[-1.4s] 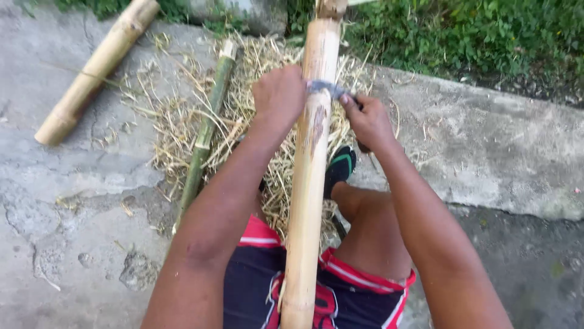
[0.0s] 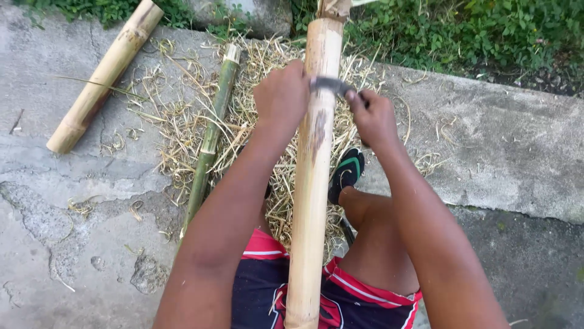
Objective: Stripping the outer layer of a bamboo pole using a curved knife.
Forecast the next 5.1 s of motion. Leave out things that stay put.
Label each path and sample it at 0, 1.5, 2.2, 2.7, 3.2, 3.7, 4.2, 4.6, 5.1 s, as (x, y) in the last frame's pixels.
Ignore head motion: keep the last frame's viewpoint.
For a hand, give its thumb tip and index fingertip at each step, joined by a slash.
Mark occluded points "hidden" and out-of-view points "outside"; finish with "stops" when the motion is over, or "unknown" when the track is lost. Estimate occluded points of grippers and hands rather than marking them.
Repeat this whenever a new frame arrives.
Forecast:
long pale bamboo pole: (313, 174) (313, 174) (313, 174) (307, 200) (322, 192) (321, 188) (322, 170) stops
curved knife: (343, 90) (333, 74) (328, 104) (353, 182) (383, 180) (376, 177) (349, 95) (357, 31) (357, 49)
left hand: (311, 73)/(300, 81) (305, 58)/(296, 63) (299, 93)/(291, 100) (302, 234)/(271, 221) (335, 229)/(315, 201) (336, 226)/(309, 199) (324, 190)/(291, 148) (341, 12)/outside (336, 30)/(320, 32)
right hand: (350, 95)/(352, 114) (343, 81)/(349, 101) (336, 110)/(351, 125) (362, 197)/(356, 209) (391, 194)/(373, 203) (384, 193)/(369, 202) (364, 105)/(356, 123) (362, 39)/(358, 58) (364, 55)/(362, 75)

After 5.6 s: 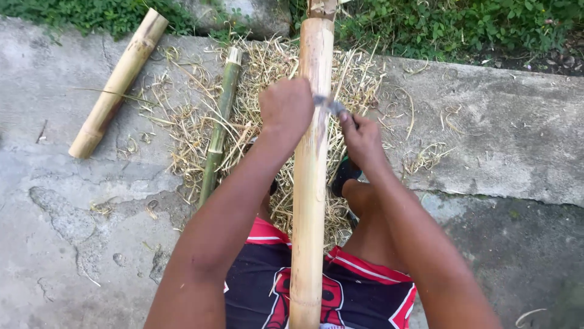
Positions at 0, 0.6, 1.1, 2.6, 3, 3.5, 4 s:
curved knife: (337, 108) (333, 45) (333, 55) (332, 93) (332, 115) (330, 154) (334, 129)
left hand: (305, 94)/(299, 100) (300, 26)/(296, 34) (300, 40)/(295, 46) (300, 83)/(294, 90) (303, 105)/(295, 108) (301, 143)/(294, 147) (299, 124)/(294, 130)
right hand: (342, 115)/(343, 134) (338, 49)/(340, 65) (340, 56)/(345, 73) (335, 95)/(348, 111) (337, 122)/(351, 133) (341, 158)/(355, 173) (343, 131)/(355, 144)

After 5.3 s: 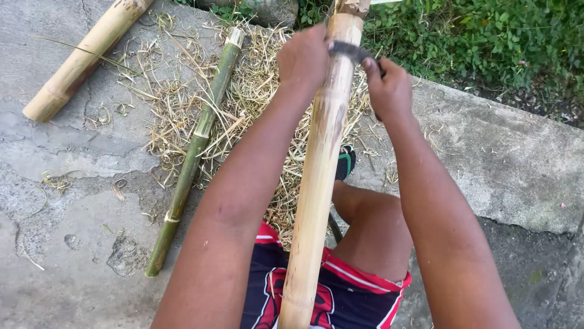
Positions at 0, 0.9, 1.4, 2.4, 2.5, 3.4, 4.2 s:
curved knife: (358, 55) (356, 58) (337, 117) (344, 59) (341, 68) (344, 78) (325, 198)
left hand: (326, 37)/(323, 48) (329, 41)/(321, 44) (300, 109)/(296, 116) (313, 49)/(309, 55) (312, 61)/(308, 65) (318, 69)/(309, 71) (292, 196)/(284, 194)
right hand: (366, 62)/(371, 81) (364, 65)/(369, 84) (341, 122)/(351, 139) (349, 64)/(360, 78) (346, 76)/(357, 87) (350, 85)/(364, 97) (331, 204)/(346, 210)

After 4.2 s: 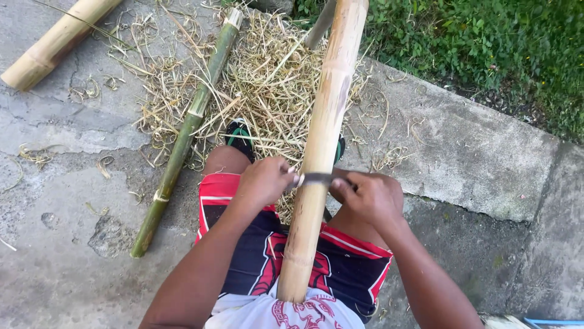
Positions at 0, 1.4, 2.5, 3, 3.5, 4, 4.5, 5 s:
long pale bamboo pole: (323, 143) (323, 143) (323, 143) (323, 143) (323, 143) (323, 143) (323, 143) (335, 146)
curved knife: (328, 179) (326, 205) (349, 115) (333, 227) (331, 232) (323, 267) (323, 267) (332, 280)
left hand: (296, 176)/(287, 175) (297, 216)/(293, 221) (321, 101)/(318, 103) (300, 223)/(294, 230) (299, 227)/(297, 230) (295, 267)/(291, 269) (324, 237)/(300, 213) (345, 215)/(331, 201)
right hand: (334, 184)/(346, 192) (338, 204)/(346, 210) (355, 122)/(360, 138) (340, 230)/(346, 236) (341, 235)/(349, 242) (339, 273)/(337, 270) (336, 274)/(344, 276) (345, 286)/(352, 293)

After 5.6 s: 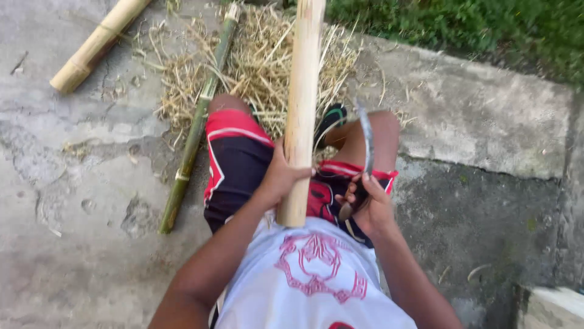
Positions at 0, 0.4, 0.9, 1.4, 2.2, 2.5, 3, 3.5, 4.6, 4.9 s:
long pale bamboo pole: (302, 101) (310, 95) (308, 83) stops
curved knife: (369, 155) (371, 112) (327, 63) outside (337, 15) (327, 81) (332, 4) (331, 34) (325, 45) (322, 64)
left hand: (317, 177)/(299, 141) (322, 181)/(287, 144) (306, 125)/(280, 84) outside (318, 1)/(297, 16) (310, 67)/(293, 80) outside (310, 16)/(301, 31) (302, 35)/(293, 43) (295, 53)/(288, 61)
right hand: (368, 176)/(359, 180) (371, 129)/(361, 133) (336, 71)/(335, 87) outside/(342, 9) (341, 21)/(340, 38) (335, 86)/(333, 99) (338, 7)/(338, 25) (336, 40)/(341, 56) (331, 47)/(338, 63) (329, 67)/(334, 81)

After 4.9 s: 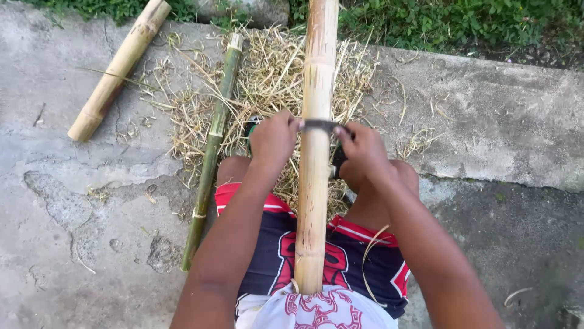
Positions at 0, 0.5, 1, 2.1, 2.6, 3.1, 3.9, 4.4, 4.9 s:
curved knife: (329, 126) (334, 74) (330, 86) (325, 166) (331, 62) (324, 160) outside (329, 35) (329, 65)
left hand: (298, 120)/(292, 126) (307, 67)/(298, 73) (305, 77)/(296, 87) (300, 166)/(290, 167) (304, 57)/(296, 64) (297, 160)/(287, 164) outside (306, 26)/(295, 30) (302, 62)/(293, 68)
right hand: (337, 130)/(345, 138) (339, 78)/(347, 91) (335, 90)/(340, 100) (332, 169)/(338, 178) (340, 63)/(349, 75) (332, 154)/(344, 161) (335, 2)/(345, 21) (338, 39)/(342, 57) (338, 69)/(348, 85)

